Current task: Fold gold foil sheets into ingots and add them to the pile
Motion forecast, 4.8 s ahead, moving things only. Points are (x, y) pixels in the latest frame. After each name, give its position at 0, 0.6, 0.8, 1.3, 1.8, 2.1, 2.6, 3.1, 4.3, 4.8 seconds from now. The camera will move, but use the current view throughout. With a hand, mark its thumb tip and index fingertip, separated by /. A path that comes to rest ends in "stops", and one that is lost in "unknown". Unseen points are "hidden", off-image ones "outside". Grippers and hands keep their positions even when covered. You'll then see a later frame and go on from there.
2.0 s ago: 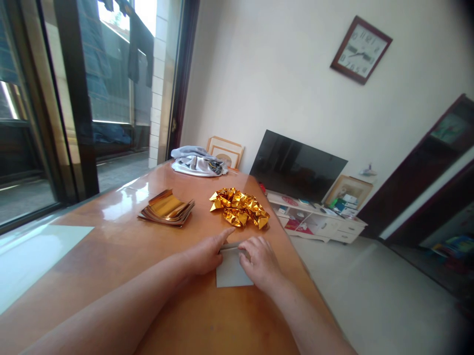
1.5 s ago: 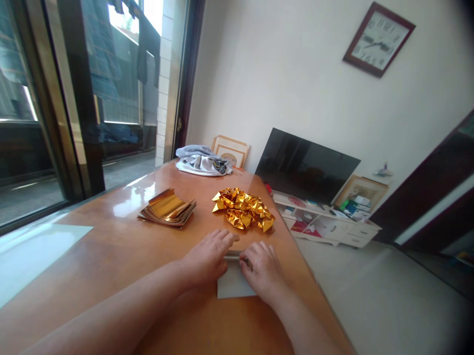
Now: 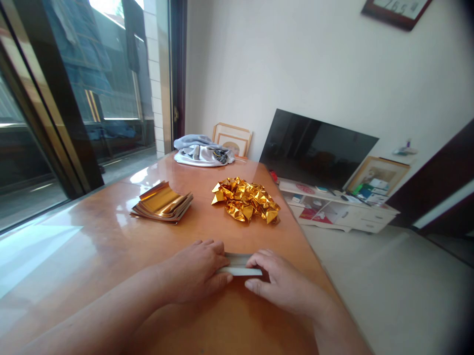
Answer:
gold foil sheet with grey back: (238, 266) (235, 263) (236, 263) (236, 262) stops
left hand: (232, 277)/(226, 279) (223, 263)/(227, 261) (224, 262)/(228, 259) (226, 257)/(226, 262) (222, 260)/(224, 263) (216, 263)/(224, 262) (218, 259)/(224, 263) (225, 264)/(223, 272) (229, 290)/(229, 278) (230, 291)/(229, 278)
right hand: (251, 284)/(250, 279) (247, 262)/(255, 266) (252, 262)/(255, 264) (234, 300)/(233, 275) (234, 301)/(234, 274) (236, 297)/(236, 271) (237, 294)/(237, 268) (235, 294)/(238, 265) (261, 263)/(256, 238) (260, 268)/(252, 242)

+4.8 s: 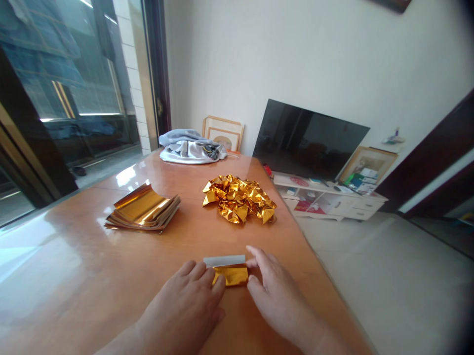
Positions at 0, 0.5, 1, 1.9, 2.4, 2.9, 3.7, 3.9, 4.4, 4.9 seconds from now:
left hand: (224, 310)/(224, 293) (227, 318)/(226, 295) (238, 320)/(236, 283) (238, 325)/(237, 283) stops
right hand: (257, 279)/(248, 249) (251, 258)/(243, 258) (249, 258)/(248, 268) (250, 276)/(242, 281) (250, 263)/(241, 258) (251, 261)/(243, 263) (245, 285)/(230, 281) (242, 289)/(229, 282) (239, 294)/(230, 286) (226, 322)/(223, 285)

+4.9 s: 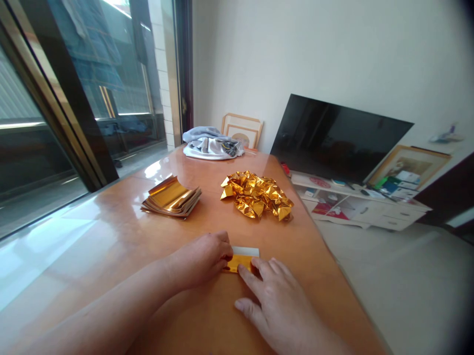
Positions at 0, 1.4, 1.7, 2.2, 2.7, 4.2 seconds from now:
gold foil sheet with grey back: (241, 259) (243, 263) (240, 261) (237, 262) (237, 264) (228, 263)
left hand: (231, 262)/(229, 269) (231, 272)/(227, 264) (231, 271)/(229, 263) (216, 264)/(219, 271) (219, 263)/(227, 265) (216, 260)/(228, 266)
right hand: (241, 302)/(238, 270) (256, 310)/(261, 276) (249, 286)/(240, 279) (244, 295)/(232, 273) (236, 302)/(218, 276) (231, 276)/(228, 273)

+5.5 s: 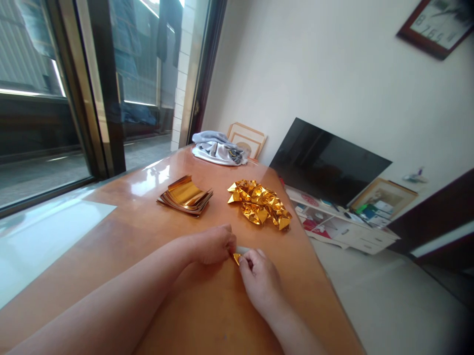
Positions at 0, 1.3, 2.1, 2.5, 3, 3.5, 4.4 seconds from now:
gold foil sheet with grey back: (238, 255) (246, 255) (245, 254) (247, 254) (250, 254) stops
right hand: (245, 259)/(244, 267) (248, 273)/(238, 267) (247, 269)/(238, 262) (248, 269)/(238, 264) (246, 269)/(239, 263) (245, 276)/(239, 264) (245, 281)/(241, 278)

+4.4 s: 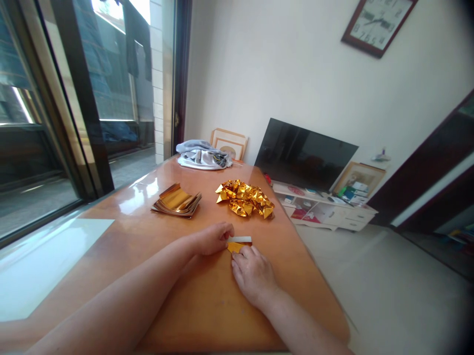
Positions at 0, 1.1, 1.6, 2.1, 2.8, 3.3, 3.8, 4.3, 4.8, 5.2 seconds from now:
left hand: (224, 246)/(232, 241) (231, 248)/(234, 252) (236, 255)/(235, 253) (241, 249)/(235, 253) (240, 249)/(241, 251) (241, 250)/(242, 250) (241, 250)/(243, 247) (245, 250)/(242, 252) stops
right hand: (236, 262)/(233, 261) (238, 262)/(234, 261) (260, 257)/(255, 250) (258, 251)/(250, 249) (254, 248)/(249, 247) (250, 244)/(250, 246) (247, 243)/(251, 244) (256, 240)/(256, 241) stops

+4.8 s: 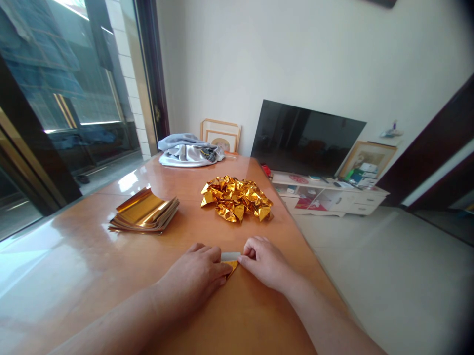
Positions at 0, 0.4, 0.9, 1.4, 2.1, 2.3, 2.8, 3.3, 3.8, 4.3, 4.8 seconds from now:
left hand: (229, 278)/(226, 280) (229, 279)/(225, 281) (218, 281)/(231, 281) (225, 276)/(225, 285) (220, 279)/(220, 290) (221, 279)/(223, 289) (221, 281)/(222, 289) (222, 279)/(228, 288) (219, 281)/(227, 289) (218, 284)/(234, 279) (220, 283)/(231, 289)
right hand: (242, 259)/(247, 258) (242, 258)/(248, 259) (240, 260)/(248, 259) (240, 260)/(248, 258) (244, 255)/(249, 260) (240, 260)/(248, 261) (238, 268)/(246, 268) (234, 274)/(243, 272) (232, 275)/(243, 277) (236, 271)/(249, 273) (241, 262)/(250, 266)

